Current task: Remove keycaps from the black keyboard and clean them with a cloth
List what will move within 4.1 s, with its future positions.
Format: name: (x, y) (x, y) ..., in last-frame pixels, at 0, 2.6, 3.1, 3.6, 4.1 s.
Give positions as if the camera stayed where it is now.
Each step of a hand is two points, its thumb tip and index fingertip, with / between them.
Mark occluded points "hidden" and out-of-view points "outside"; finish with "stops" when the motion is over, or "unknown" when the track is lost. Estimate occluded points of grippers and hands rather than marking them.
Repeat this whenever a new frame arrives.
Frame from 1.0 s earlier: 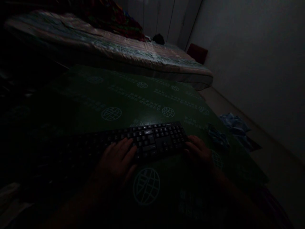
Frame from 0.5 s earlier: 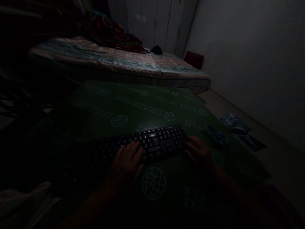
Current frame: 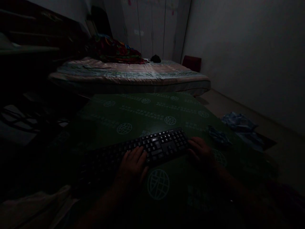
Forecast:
left hand: (144, 165)/(147, 153) (164, 163)/(151, 144) (160, 159)/(148, 143) (155, 161)/(144, 144) (142, 158)/(130, 145)

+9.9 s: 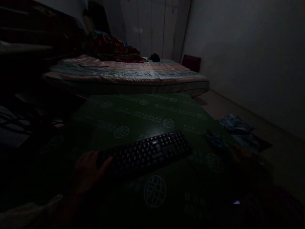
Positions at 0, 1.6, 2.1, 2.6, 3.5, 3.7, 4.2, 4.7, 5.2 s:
blue patterned cloth: (215, 140) hidden (212, 149) (216, 153) (208, 165) (207, 158) stops
keycap puller with black handle: hidden hidden hidden hidden hidden (197, 173) (160, 167) (168, 148) (176, 148)

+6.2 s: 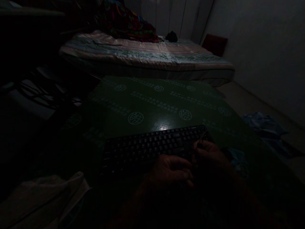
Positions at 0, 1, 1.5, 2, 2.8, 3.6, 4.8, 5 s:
keycap puller with black handle: (199, 141) (203, 146) (202, 143) (208, 120) (203, 119) (201, 122) (196, 120) (197, 119)
left hand: (191, 177)/(192, 168) (186, 169)/(189, 171) (184, 161)/(185, 164) (182, 161)/(185, 161) (183, 161)/(186, 160) (183, 161)/(185, 160) (184, 132)/(186, 129) (186, 129)/(186, 128)
right hand: (195, 150)/(195, 150) (193, 157)/(192, 156) (190, 148)/(194, 149) (196, 121)/(199, 123) (194, 121)/(196, 121) (192, 124)/(194, 125) (190, 123)/(187, 122) (192, 123)/(189, 123)

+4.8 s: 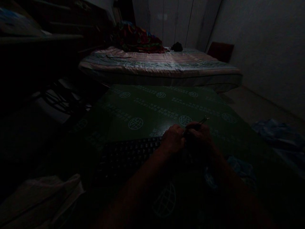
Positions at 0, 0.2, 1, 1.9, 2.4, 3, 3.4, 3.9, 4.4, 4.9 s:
keycap puller with black handle: (195, 127) (196, 126) (202, 126) (204, 125) (204, 125) (203, 125) (203, 125) (205, 124) (208, 124) (213, 122)
black keycap: hidden hidden hidden (188, 125) hidden hidden hidden (189, 126) (188, 125) (183, 121)
left hand: (183, 139)/(185, 136) (185, 136)/(186, 136) (186, 136)/(186, 137) (186, 129)/(189, 128) (185, 128)/(188, 128) (185, 127)/(186, 123) (185, 126)/(186, 125) (187, 125)/(186, 126) (190, 125)/(187, 127) (185, 121)/(182, 123)
right hand: (189, 131)/(187, 129) (191, 130)/(188, 130) (194, 130)/(191, 131) (193, 126)/(192, 125) (191, 123)/(191, 122) (191, 122)/(190, 124) (191, 122)/(190, 125) (193, 120)/(193, 123) (197, 119)/(195, 122) (205, 117)/(204, 119)

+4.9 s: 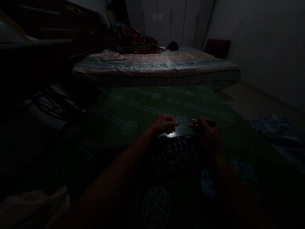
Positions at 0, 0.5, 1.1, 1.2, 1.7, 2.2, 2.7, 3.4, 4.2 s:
keycap puller with black handle: (209, 123) (214, 123) (213, 123) (213, 122) (212, 123) (211, 124) (190, 132) (180, 132) (191, 133)
left hand: (179, 123)/(176, 125) (177, 124)/(178, 124) (180, 121)/(179, 123) (180, 121)/(179, 123) (180, 121)/(180, 121) (177, 121)/(177, 121) (192, 118)/(190, 117) (174, 127)/(175, 134) (172, 135)/(174, 136)
right hand: (199, 118)/(199, 121) (205, 118)/(205, 119) (204, 118)/(204, 120) (204, 118)/(204, 120) (203, 118)/(203, 120) (202, 120)/(202, 122) (181, 144)/(186, 146) (180, 140)/(181, 132) (181, 133)/(183, 138)

